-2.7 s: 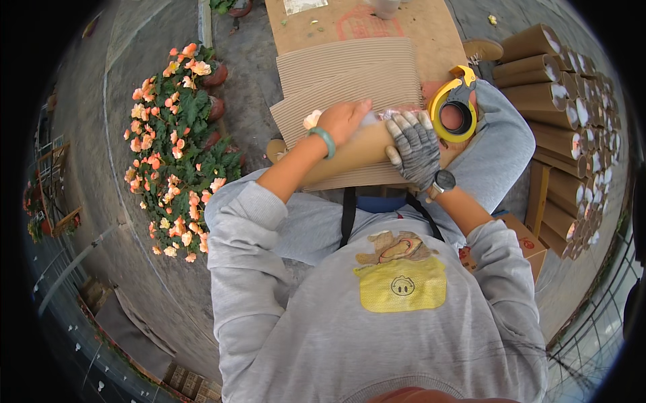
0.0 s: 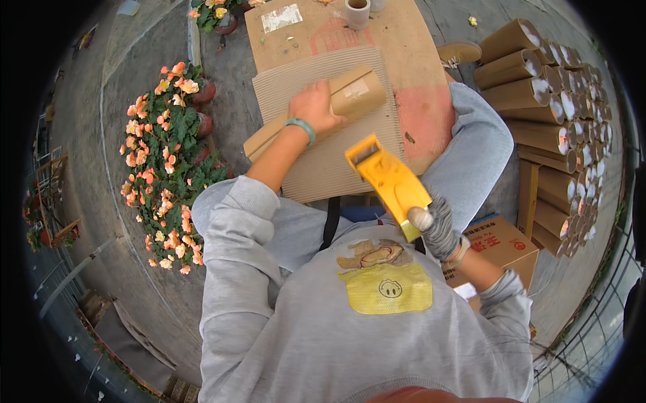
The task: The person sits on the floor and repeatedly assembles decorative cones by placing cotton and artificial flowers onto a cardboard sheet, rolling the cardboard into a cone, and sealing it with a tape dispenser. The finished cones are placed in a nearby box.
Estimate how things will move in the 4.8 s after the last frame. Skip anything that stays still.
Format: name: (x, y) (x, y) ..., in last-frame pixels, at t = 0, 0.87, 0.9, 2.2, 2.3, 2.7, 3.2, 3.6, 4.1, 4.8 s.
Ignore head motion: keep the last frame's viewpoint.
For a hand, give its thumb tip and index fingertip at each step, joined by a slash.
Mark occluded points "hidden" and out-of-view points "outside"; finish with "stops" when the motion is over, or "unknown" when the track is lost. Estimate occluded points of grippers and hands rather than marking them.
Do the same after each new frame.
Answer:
yellow tape dispenser: (392, 184) (389, 161) (392, 161) (423, 99) stops
corrugated cardboard wrap: (321, 113) (333, 109) (335, 108) (371, 106) (454, 128) (534, 180) (535, 189) hidden hidden hidden
white cotton wad: hidden hidden hidden hidden hidden hidden hidden (462, 284) (461, 290) (424, 150)
left hand: (341, 117)/(326, 88) (340, 123)/(330, 79) (338, 125)/(331, 77) (365, 61)/(375, 67) (440, 70)/(447, 82) (468, 208)/(486, 195) (462, 208)/(473, 196) (470, 201)/(477, 193) (461, 296)/(490, 265) (424, 259)/(438, 254)
right hand: (410, 207)/(399, 192) (406, 178)/(388, 170) (408, 167)/(386, 161) (416, 179)/(427, 139) (448, 230)/(476, 183) (546, 202)/(540, 199) (559, 198)/(552, 194) (443, 264)/(450, 275) (457, 297)/(457, 299) (422, 140)/(430, 111)

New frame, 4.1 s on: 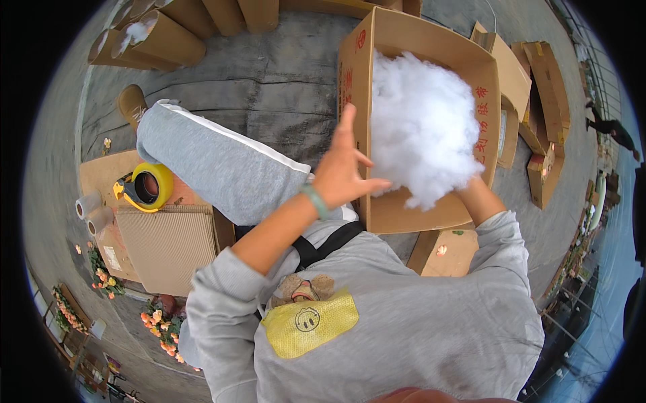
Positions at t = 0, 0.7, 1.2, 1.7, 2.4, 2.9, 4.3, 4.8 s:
white cotton wad: (426, 131) (148, 250) (163, 258) (171, 259) (158, 280) (179, 264) (158, 268) (158, 268)
potted peach flower plant: hidden hidden hidden hidden hidden hidden (224, 387) (227, 366)
left hand: (383, 180)/(354, 114) (286, 233)/(280, 218) (191, 246)/(188, 249) (179, 243)/(173, 245) (180, 236)/(173, 241) (164, 245)/(149, 249) (245, 272)/(248, 277) (260, 291)/(274, 296)
right hand: (435, 140)/(443, 136) (154, 227)/(137, 210) (190, 254)/(173, 248) (186, 244)/(192, 243) (137, 267)/(127, 269) (150, 242)/(139, 244) (215, 393)/(214, 395) (177, 331)/(171, 325)

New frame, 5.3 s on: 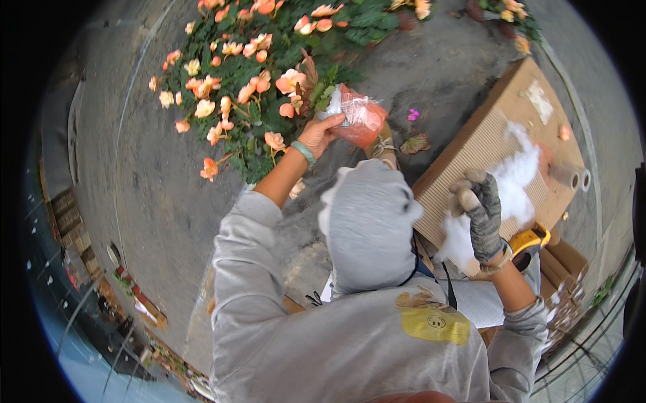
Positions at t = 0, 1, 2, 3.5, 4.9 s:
yellow tape dispenser: (528, 243) (528, 243) (526, 247) (525, 262) (525, 262)
corrugated cardboard wrap: (482, 181) (482, 181) (482, 181) (482, 181) (474, 215)
white cotton wad: (508, 186) (508, 186) (508, 186) (508, 186) (521, 209)
potted peach flower plant: (331, 106) (541, 350) (554, 347) (566, 359) hidden
left hand: (340, 116)/(343, 109) (474, 245)/(508, 242) (480, 244)/(512, 234) (484, 245)/(506, 224) (499, 224)/(499, 202)
right hand: (464, 196)/(468, 171) (499, 229)/(500, 210) (514, 249)/(511, 244) (492, 254)/(512, 243) (494, 243)/(515, 241)

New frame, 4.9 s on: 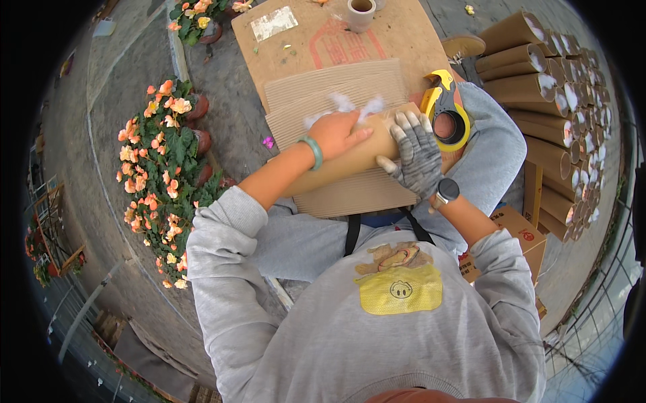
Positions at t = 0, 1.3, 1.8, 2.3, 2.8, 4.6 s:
yellow tape dispenser: (445, 111) (445, 111) (445, 103) (425, 191) (428, 118) (438, 122)
corrugated cardboard wrap: (348, 153) (341, 154) (334, 126) (333, 134) (368, 179) (528, 129)
left hand: (369, 130)/(360, 111) (373, 150)/(358, 118) (361, 135)/(352, 92) (360, 140)/(348, 106) (377, 188)/(394, 150) (474, 207)/(485, 193)
right hand: (380, 150)/(395, 123) (369, 128)/(371, 105) (421, 120)/(435, 109) (432, 209)/(422, 192) (450, 92)/(408, 93) (526, 138)/(532, 138)

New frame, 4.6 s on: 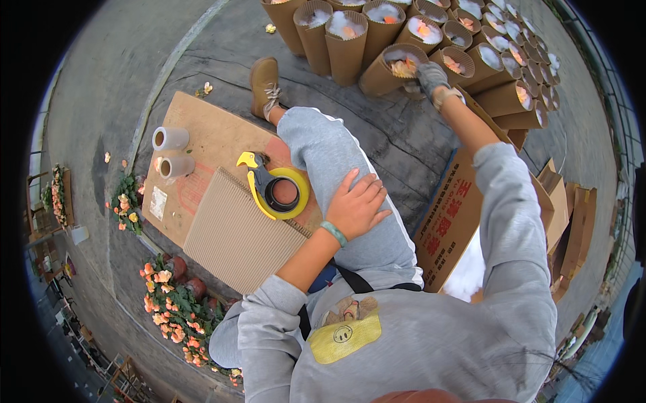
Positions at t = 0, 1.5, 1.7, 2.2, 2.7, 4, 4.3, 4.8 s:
corrugated cardboard wrap: (391, 73) (445, 86) (445, 86) (445, 86) (445, 86) hidden hidden (374, 65)
white cotton wad: hidden (462, 244) (468, 238) (491, 257) (570, 261) (247, 266) (257, 254) (251, 257)
left hand: (383, 213)/(382, 191) (384, 207)/(382, 195) (397, 205)/(396, 186) (458, 278)/(458, 269) (448, 280)/(471, 269) (242, 243)/(214, 243) (252, 223)/(228, 215) (244, 241)/(224, 223)
right hand: (403, 80)/(412, 71) (436, 268)/(445, 256) (465, 238)/(476, 226) (494, 247)/(503, 234) (555, 255)/(559, 207) (230, 218)/(221, 215) (232, 227)/(228, 210) (373, 60)/(387, 40)

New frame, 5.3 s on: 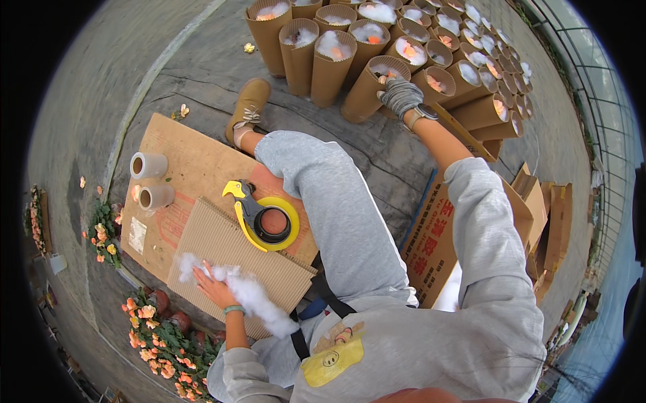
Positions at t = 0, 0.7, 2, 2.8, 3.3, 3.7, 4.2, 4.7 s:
white cotton wad: hidden hidden hidden hidden hidden (467, 219) (495, 224) (552, 206)
left hand: (219, 278)/(203, 260) (223, 278)/(204, 262) (238, 264)/(210, 251) (273, 280)/(247, 275) (241, 286)/(217, 282) (240, 282)/(205, 274) (471, 271)/(484, 224) (436, 287)/(449, 288)
right hand: (379, 91)/(384, 78) (346, 74)/(350, 69) (206, 196)/(186, 181) (256, 280)/(234, 274) (494, 190)/(496, 182) (467, 227)/(483, 223) (490, 237)/(497, 226) (551, 211)/(546, 193)

